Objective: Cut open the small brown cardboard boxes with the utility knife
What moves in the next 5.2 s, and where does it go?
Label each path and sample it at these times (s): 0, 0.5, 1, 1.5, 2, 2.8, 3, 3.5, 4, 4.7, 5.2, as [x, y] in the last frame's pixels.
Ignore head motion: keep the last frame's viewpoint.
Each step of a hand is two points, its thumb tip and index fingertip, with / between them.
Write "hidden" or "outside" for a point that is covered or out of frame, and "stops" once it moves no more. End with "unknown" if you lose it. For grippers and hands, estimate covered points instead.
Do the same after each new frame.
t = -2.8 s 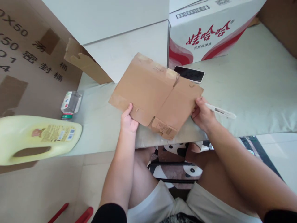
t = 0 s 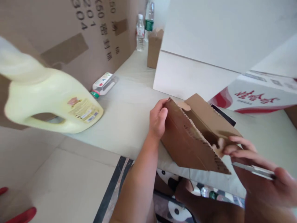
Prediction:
white utility knife: [257, 171] [270, 177] [286, 184] [273, 162] [243, 156] [252, 156] [253, 154] [249, 154] [242, 154] [245, 157] [256, 163]
small brown cardboard box: [197, 136] [223, 135] [245, 144] [203, 138] [217, 132] [220, 140] [214, 139] [213, 138] [220, 141] [217, 139] [213, 135]
left hand: [164, 105]/[168, 102] [194, 105]/[183, 99] [194, 117]/[192, 105] [177, 113]/[179, 112] [187, 116]/[182, 113] [198, 120]/[193, 115] [195, 124]/[186, 110] [193, 122]/[189, 111] [199, 126]/[192, 114] [192, 124]/[190, 114] [188, 122]/[185, 112]

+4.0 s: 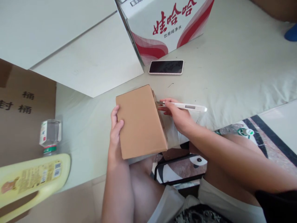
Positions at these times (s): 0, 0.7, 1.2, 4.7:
white utility knife: [184, 106] [185, 109] [186, 113] [188, 104]
small brown cardboard box: [141, 122] [139, 122] [137, 119] [144, 95]
left hand: [123, 119]/[118, 108] [120, 120]/[116, 110] [116, 120]/[111, 112] unknown
right hand: [163, 101]/[159, 103] [165, 104]/[160, 107] [163, 107]/[157, 117] [167, 101]/[172, 100]

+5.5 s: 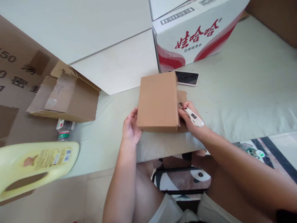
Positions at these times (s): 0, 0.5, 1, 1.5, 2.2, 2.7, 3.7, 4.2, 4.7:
white utility knife: [191, 116] [191, 119] [190, 118] [191, 119] [191, 115] [218, 129] [192, 142] [202, 141] [221, 125]
small brown cardboard box: [159, 102] [157, 104] [158, 105] [156, 106] [133, 99] [143, 94] [167, 84] [133, 84] [151, 107]
left hand: [131, 115]/[139, 110] [132, 116]/[139, 113] [137, 113]/[141, 111] [139, 119]/[137, 110] [124, 114]/[108, 108] [153, 121]/[138, 112] [167, 117]/[167, 115] [158, 111]/[156, 112] [130, 113]/[134, 112]
right hand: [177, 110]/[184, 109] [175, 113]/[179, 114] [175, 112]/[181, 112] [176, 113]/[181, 113] [178, 111]/[184, 109] [192, 114]/[190, 112] [176, 128]/[171, 124] [181, 127]/[177, 125] [205, 104]/[204, 104]

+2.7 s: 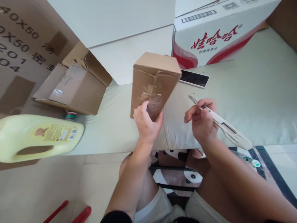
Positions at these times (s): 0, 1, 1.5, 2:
white utility knife: [222, 125] [195, 135] [205, 134] [226, 122]
small brown cardboard box: [154, 85] [178, 80] [146, 75] [158, 100]
left hand: [159, 113]/[147, 102] [173, 111]/[173, 110] [165, 104]/[163, 105] [138, 103]/[141, 103]
right hand: [200, 108]/[197, 107] [182, 120]/[177, 116] [186, 120]/[183, 117] [214, 101]/[213, 101]

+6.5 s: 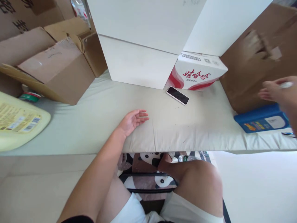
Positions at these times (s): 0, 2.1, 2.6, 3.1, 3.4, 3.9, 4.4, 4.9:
white utility knife: hidden [158, 90] [200, 113] [200, 142] [201, 135] [200, 134] [196, 134] [193, 133]
small brown cardboard box: [49, 68] [93, 114] [153, 137] [169, 123] [186, 116] [181, 120] [176, 122] [170, 119]
left hand: [140, 111]/[145, 112] [67, 111]/[80, 106] [128, 100]/[125, 108] [136, 96]/[134, 105] [157, 96]/[155, 94] [157, 105]/[158, 103] [149, 112]/[149, 107] [155, 113]/[152, 103]

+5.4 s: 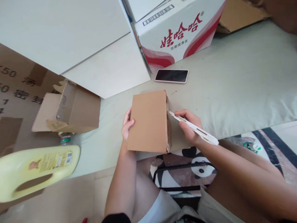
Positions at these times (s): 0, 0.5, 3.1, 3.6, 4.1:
white utility knife: [195, 129] [211, 156] [186, 113] stops
small brown cardboard box: [148, 122] [147, 121] [148, 113] [148, 110] [142, 110]
right hand: [178, 122]/[174, 118] [183, 149]/[177, 148] [169, 131]/[166, 117] [169, 129]/[166, 116] unknown

